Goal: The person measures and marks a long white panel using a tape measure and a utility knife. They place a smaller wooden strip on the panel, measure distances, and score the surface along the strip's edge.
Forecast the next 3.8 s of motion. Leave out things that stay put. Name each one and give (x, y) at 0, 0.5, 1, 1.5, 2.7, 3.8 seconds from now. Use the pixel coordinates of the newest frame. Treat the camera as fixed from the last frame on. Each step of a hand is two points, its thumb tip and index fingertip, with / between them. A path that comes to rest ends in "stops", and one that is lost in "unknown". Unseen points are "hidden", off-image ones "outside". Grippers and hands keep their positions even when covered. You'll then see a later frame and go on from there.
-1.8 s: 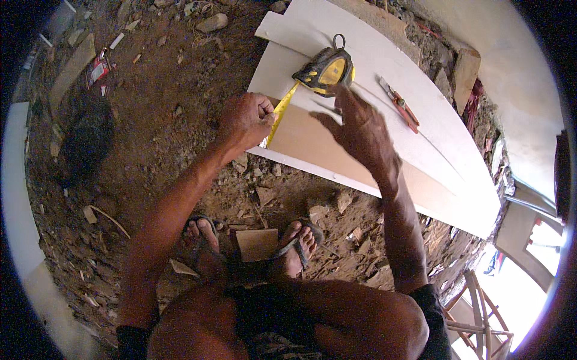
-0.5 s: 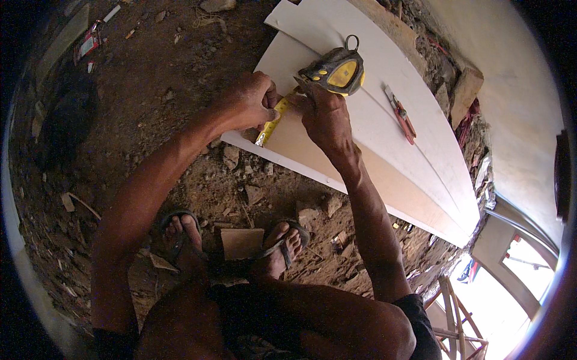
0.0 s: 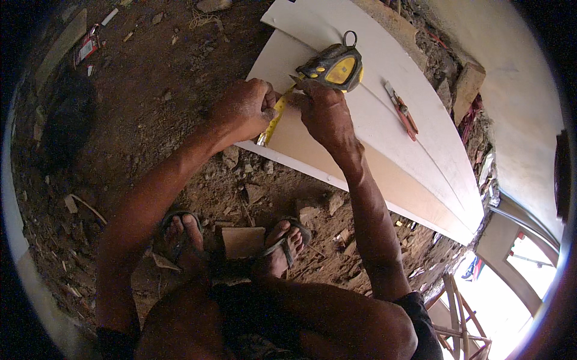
red utility knife: (298, 82) (296, 103) (294, 126) (294, 127) (356, 169) (293, 124)
right hand: (300, 99)/(296, 88) (308, 134)/(310, 118) (301, 138)/(300, 128) stops

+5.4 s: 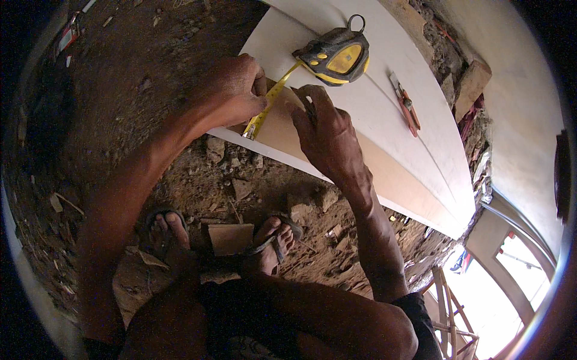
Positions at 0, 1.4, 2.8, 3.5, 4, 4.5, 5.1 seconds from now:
red utility knife: (302, 99) (300, 92) (303, 114) (336, 145) (358, 168) stops
right hand: (299, 110)/(305, 100) (306, 111)/(303, 95) (272, 130)/(303, 110) (300, 130)/(305, 119) (293, 134)/(290, 121) stops

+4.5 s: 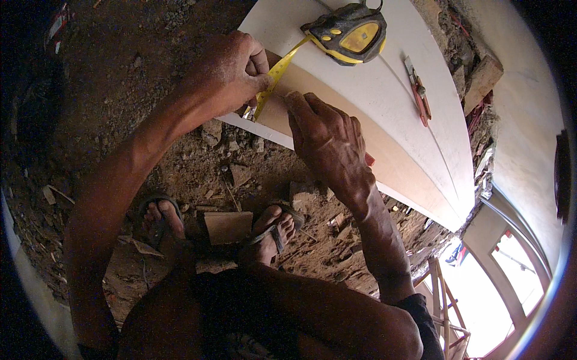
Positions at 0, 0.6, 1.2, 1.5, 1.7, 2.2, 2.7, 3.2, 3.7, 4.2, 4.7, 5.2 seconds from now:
yellow and black tape measure: (349, 34) (348, 34) (348, 34) (348, 34) (349, 34) (347, 33) (349, 35) (349, 36) (337, 39) (365, 161) hidden hidden
red utility knife: (369, 159) (369, 158) (371, 162) (370, 162) (371, 161) (374, 162) (375, 164) (396, 186) (419, 212) (442, 242) hidden hidden
left hand: (270, 82)/(258, 78) (267, 81)/(259, 79) (267, 80)/(259, 79) (267, 80)/(260, 77) (266, 80)/(259, 78) (266, 83)/(259, 79) (268, 82)/(259, 80) (268, 85)/(259, 84) (263, 88)/(255, 87) (162, 215)/(147, 177) unknown
right hand: (295, 119)/(291, 100) (295, 118)/(292, 100) (294, 122)/(288, 100) (295, 121)/(287, 100) (295, 122)/(288, 101) (302, 122)/(294, 103) (306, 130)/(296, 107) (317, 107)/(326, 78) (342, 66)/(350, 11) (358, 218)/(418, 117) unknown

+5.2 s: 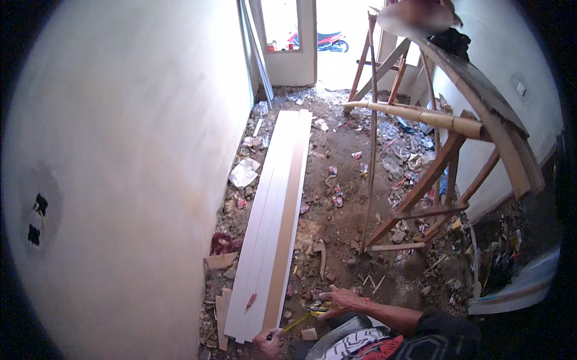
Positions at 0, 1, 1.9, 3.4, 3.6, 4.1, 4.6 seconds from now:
yellow and black tape measure: (318, 309) (350, 144) (327, 67) (283, 95) (281, 100) (277, 111) (281, 110)
left hand: (283, 331)/(282, 329) (321, 136)/(319, 139) (309, 71)/(306, 73) (302, 109)/(305, 116) (293, 119)/(296, 127) (284, 126)/(289, 132) (292, 126)/(299, 131)
right hand: (323, 319)/(322, 296) (348, 151)/(355, 152) (328, 69)/(330, 70) (285, 94)/(282, 95) (284, 100)/(281, 102) (280, 110)/(274, 112) (284, 108)/(277, 110)

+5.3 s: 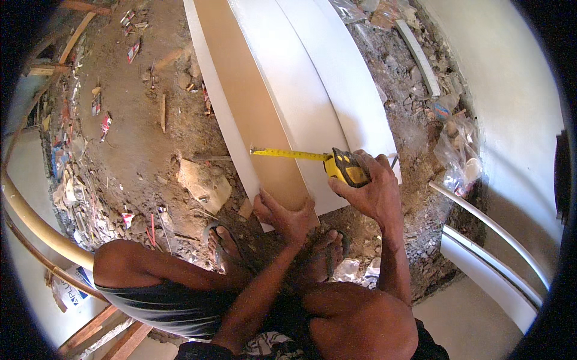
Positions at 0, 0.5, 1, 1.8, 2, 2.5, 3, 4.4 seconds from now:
yellow and black tape measure: (347, 168) (343, 163) (341, 149) (348, 160) stops
red utility knife: hidden (407, 200) (412, 172) (392, 203) (377, 199) (341, 190) (306, 182) (297, 176)
long brown strip: (242, 90) (261, 121) stops
left hand: (310, 198)/(261, 188) (263, 175)/(246, 165) (267, 174)/(264, 166) (285, 163)/(284, 158) stops
right hand: (336, 184)/(360, 156) (341, 179)/(358, 151) (340, 168)/(355, 138) (338, 177)/(356, 141) (338, 174)/(355, 141) (337, 178)/(362, 146) (310, 194)/(315, 190) (296, 191)/(301, 187)

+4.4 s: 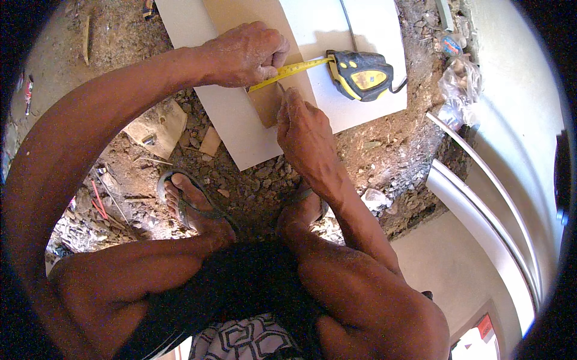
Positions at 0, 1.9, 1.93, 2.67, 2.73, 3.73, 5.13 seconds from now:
yellow and black tape measure: (360, 75) (360, 75) (360, 75) (360, 76) (360, 76) (345, 75) (401, 69)
red utility knife: (283, 90) (282, 91) (282, 91) (282, 95) (282, 95) (413, 123) hidden
left hand: (271, 74)/(267, 65) (271, 71)/(266, 64) (271, 71)/(266, 64) (270, 71)/(268, 64) (270, 71)/(267, 65) (259, 74)/(257, 66) outside
right hand: (284, 110)/(289, 105) (282, 113)/(284, 101) (282, 114)/(284, 101) (283, 118)/(285, 100) (283, 118)/(284, 99) (353, 101)/(366, 56) (387, 85)/(411, 79)

